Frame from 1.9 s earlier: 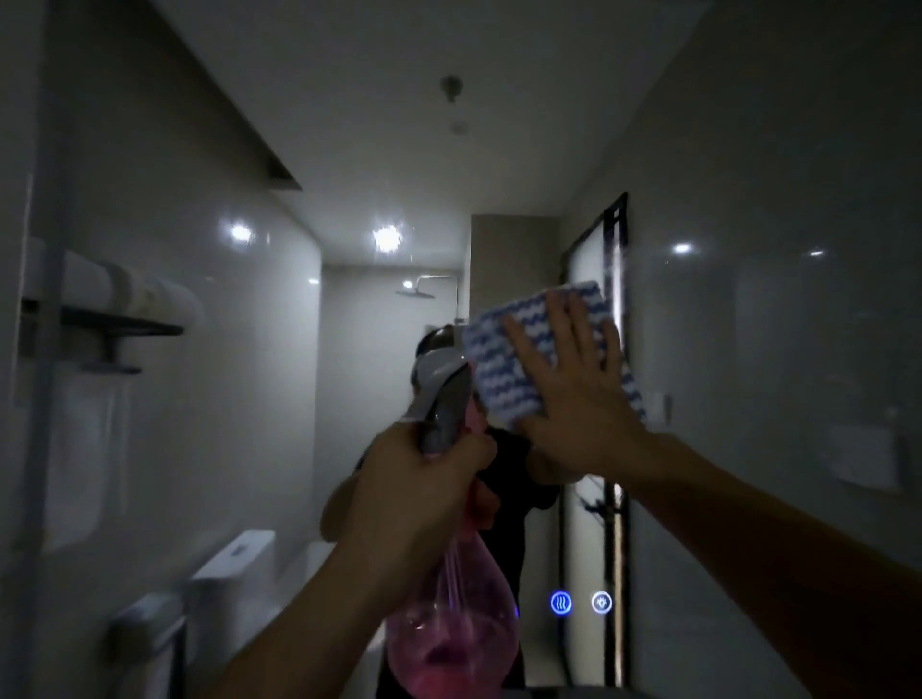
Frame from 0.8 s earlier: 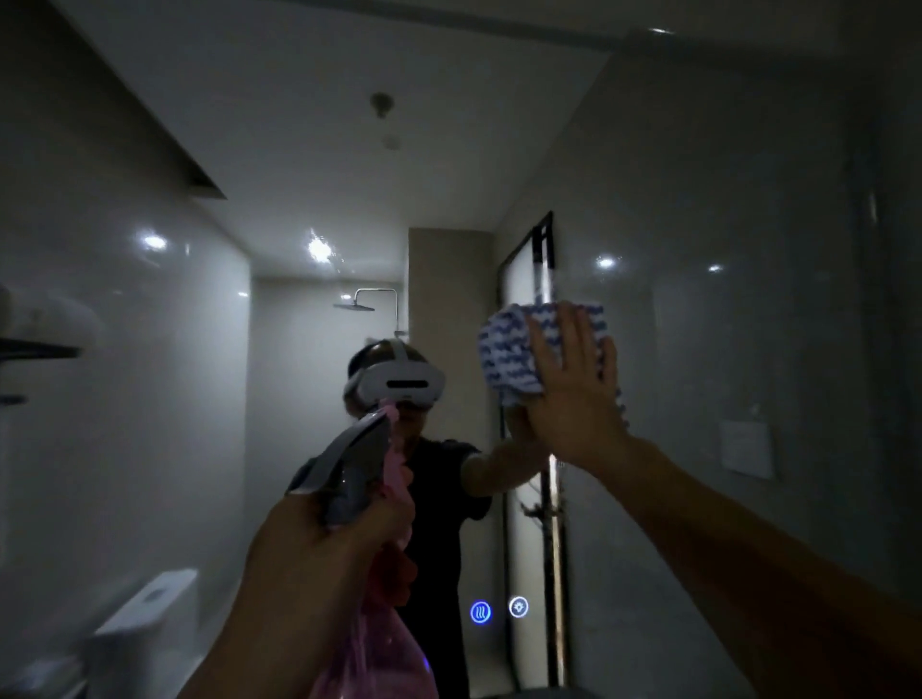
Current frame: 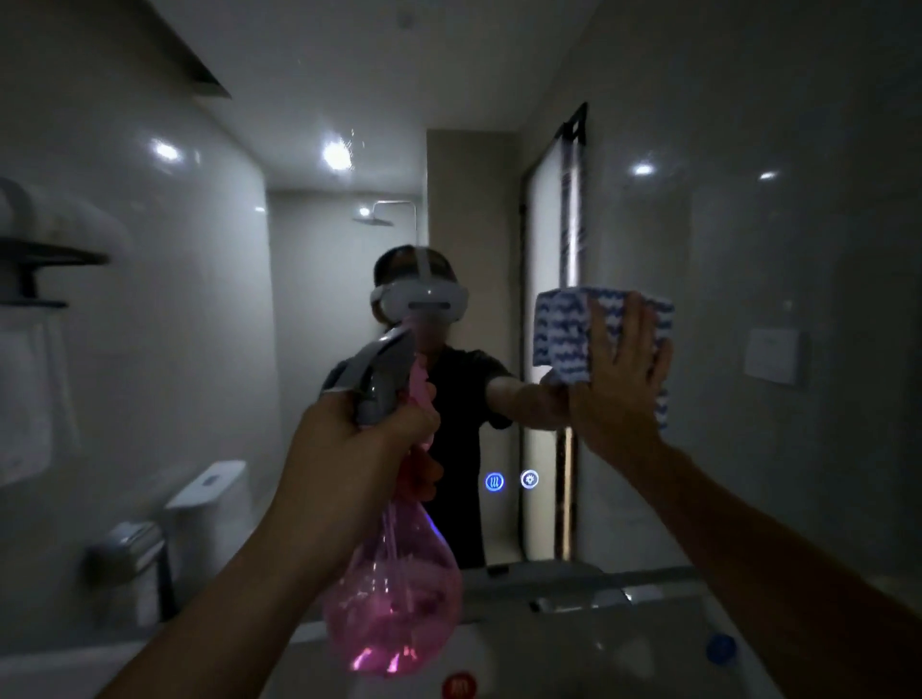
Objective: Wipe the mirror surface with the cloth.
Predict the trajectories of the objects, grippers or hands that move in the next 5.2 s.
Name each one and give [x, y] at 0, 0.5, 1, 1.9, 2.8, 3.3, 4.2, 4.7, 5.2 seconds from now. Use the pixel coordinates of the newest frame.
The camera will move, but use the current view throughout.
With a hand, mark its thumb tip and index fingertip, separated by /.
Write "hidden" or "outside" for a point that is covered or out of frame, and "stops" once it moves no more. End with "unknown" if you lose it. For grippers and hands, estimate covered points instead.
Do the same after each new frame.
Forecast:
pink spray bottle with gray trigger head: [396, 519] [416, 592] [439, 621] [480, 529] [484, 508] [382, 451] [421, 428] [600, 388] [491, 388]
blue and white zigzag cloth: [599, 349] [519, 515] [556, 551] [563, 413] [644, 335] [557, 245] [586, 164] [616, 203] [521, 232]
left hand: [437, 412]/[441, 413] [447, 492]/[450, 525] [467, 529]/[465, 541] [505, 441]/[512, 436] [528, 426]/[512, 379] [425, 388]/[396, 286] [448, 389]/[433, 340] [615, 357]/[635, 288] [513, 346]/[508, 261]
right hand: [561, 341]/[595, 309] [486, 541]/[500, 471] [533, 585]/[557, 509] [567, 434]/[522, 383] [632, 370]/[644, 314] [524, 278]/[552, 195] [555, 199]/[573, 112] [577, 240]/[590, 154] [485, 274]/[476, 195]

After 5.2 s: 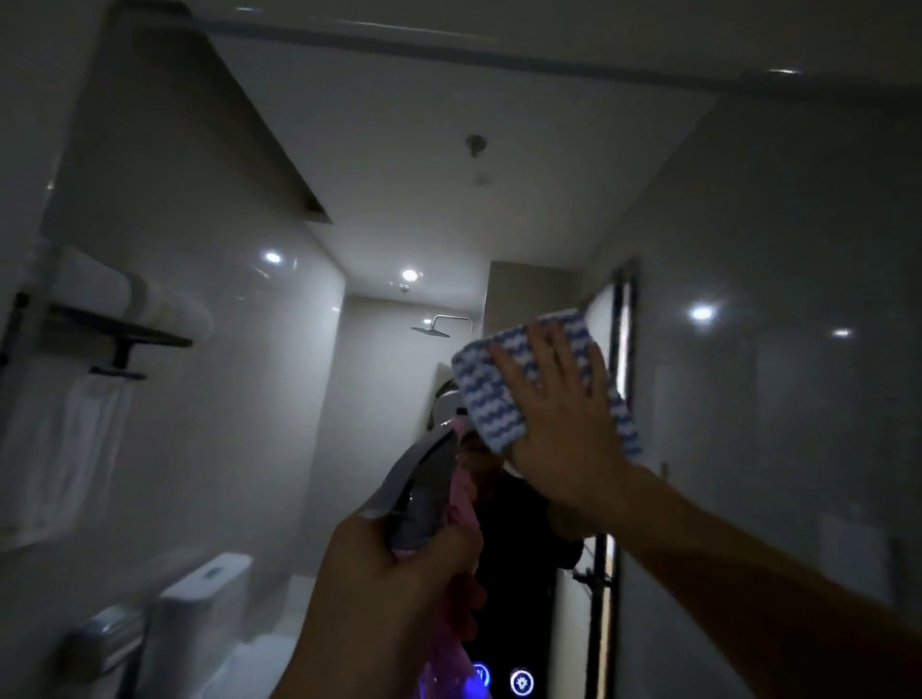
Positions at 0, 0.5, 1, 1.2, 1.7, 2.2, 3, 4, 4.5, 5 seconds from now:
pink spray bottle with gray trigger head: [449, 584] [359, 586] [524, 685] outside outside outside outside outside [740, 657] outside
blue and white zigzag cloth: [537, 386] [495, 343] [599, 539] [703, 518] [762, 573] [822, 618] [829, 541] [736, 516] [689, 467] [798, 575]
left hand: [484, 535]/[492, 437] [398, 533]/[392, 505] [548, 597]/[550, 617] [632, 637]/[635, 615] outside outside [838, 685]/[868, 683] [793, 637]/[811, 624] [761, 646]/[760, 550] [834, 648]/[854, 618]
right hand: [495, 424]/[497, 345] [454, 380]/[457, 293] [563, 588]/[522, 509] [671, 537]/[677, 457] [694, 603]/[726, 518] [746, 632]/[758, 551] [783, 567]/[815, 485] [670, 550]/[684, 476] [648, 481]/[654, 412] [734, 601]/[747, 512]

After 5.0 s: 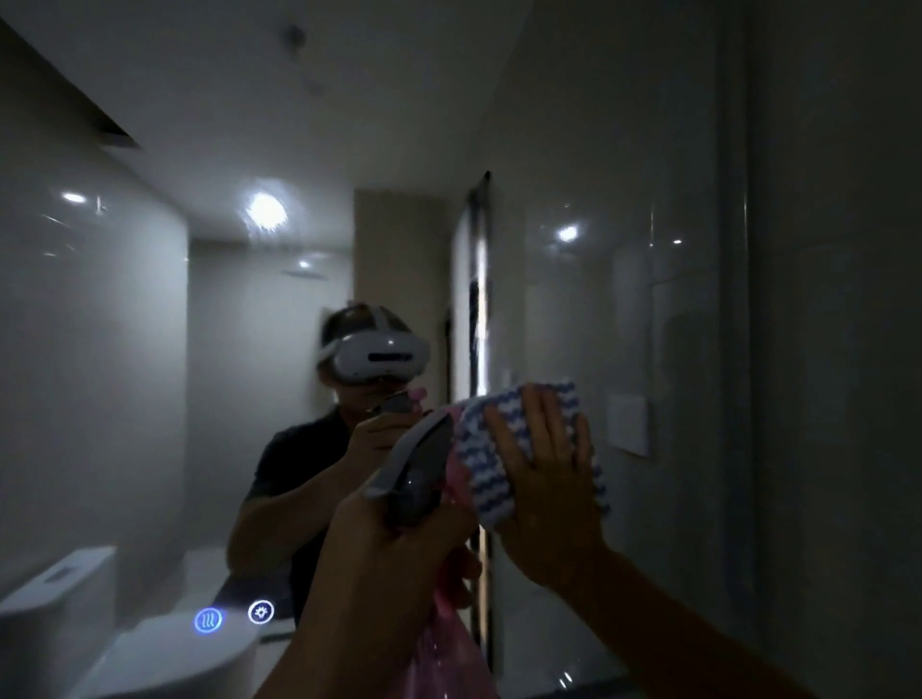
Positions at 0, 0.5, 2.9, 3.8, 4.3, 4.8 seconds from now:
pink spray bottle with gray trigger head: [445, 584] [505, 630] [638, 576] [490, 447] [264, 511] outside
blue and white zigzag cloth: [527, 450] [582, 546] [697, 441] [528, 264] [342, 270] [226, 247]
left hand: [486, 510]/[488, 480] [528, 539]/[542, 517] [654, 507]/[675, 472] [518, 419]/[516, 304] [314, 459]/[321, 361] outside
right hand: [479, 484]/[487, 401] [550, 566]/[570, 485] [674, 446]/[690, 409] [491, 292]/[489, 208] [316, 305]/[306, 251] [195, 293]/[176, 208]

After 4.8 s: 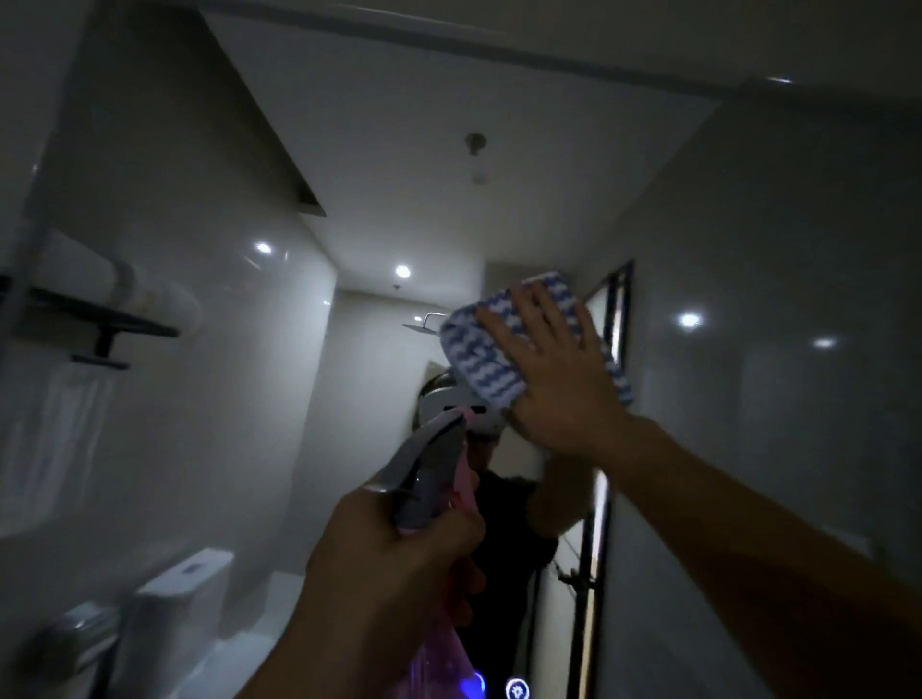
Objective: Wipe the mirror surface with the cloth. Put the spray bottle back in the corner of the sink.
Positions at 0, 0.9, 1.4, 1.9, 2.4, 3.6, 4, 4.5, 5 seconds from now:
pink spray bottle with gray trigger head: [444, 576] [269, 550] [231, 592] outside outside outside hidden hidden outside
blue and white zigzag cloth: [527, 343] [374, 272] [350, 378] [723, 585] outside outside outside outside outside
left hand: [480, 528]/[487, 439] [315, 476]/[320, 491] [283, 525]/[304, 511] outside/[692, 591] outside outside outside outside outside
right hand: [497, 378]/[492, 307] [345, 302]/[342, 219] [313, 439]/[293, 357] [697, 623]/[701, 527] [915, 687]/outside outside outside outside outside/[471, 677]

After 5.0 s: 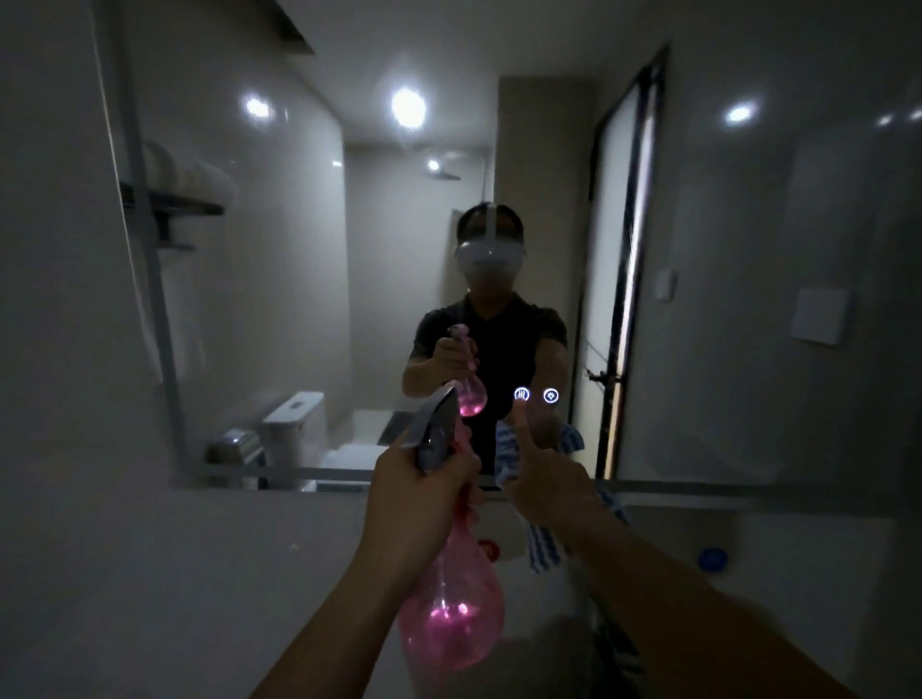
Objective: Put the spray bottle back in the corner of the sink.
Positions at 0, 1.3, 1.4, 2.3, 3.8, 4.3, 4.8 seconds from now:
pink spray bottle with gray trigger head: [452, 540] outside outside outside hidden hidden outside
blue and white zigzag cloth: [545, 512] outside outside outside hidden hidden outside
left hand: [472, 460]/[475, 469] outside outside outside unknown
right hand: [508, 468]/[521, 389] outside outside outside unknown

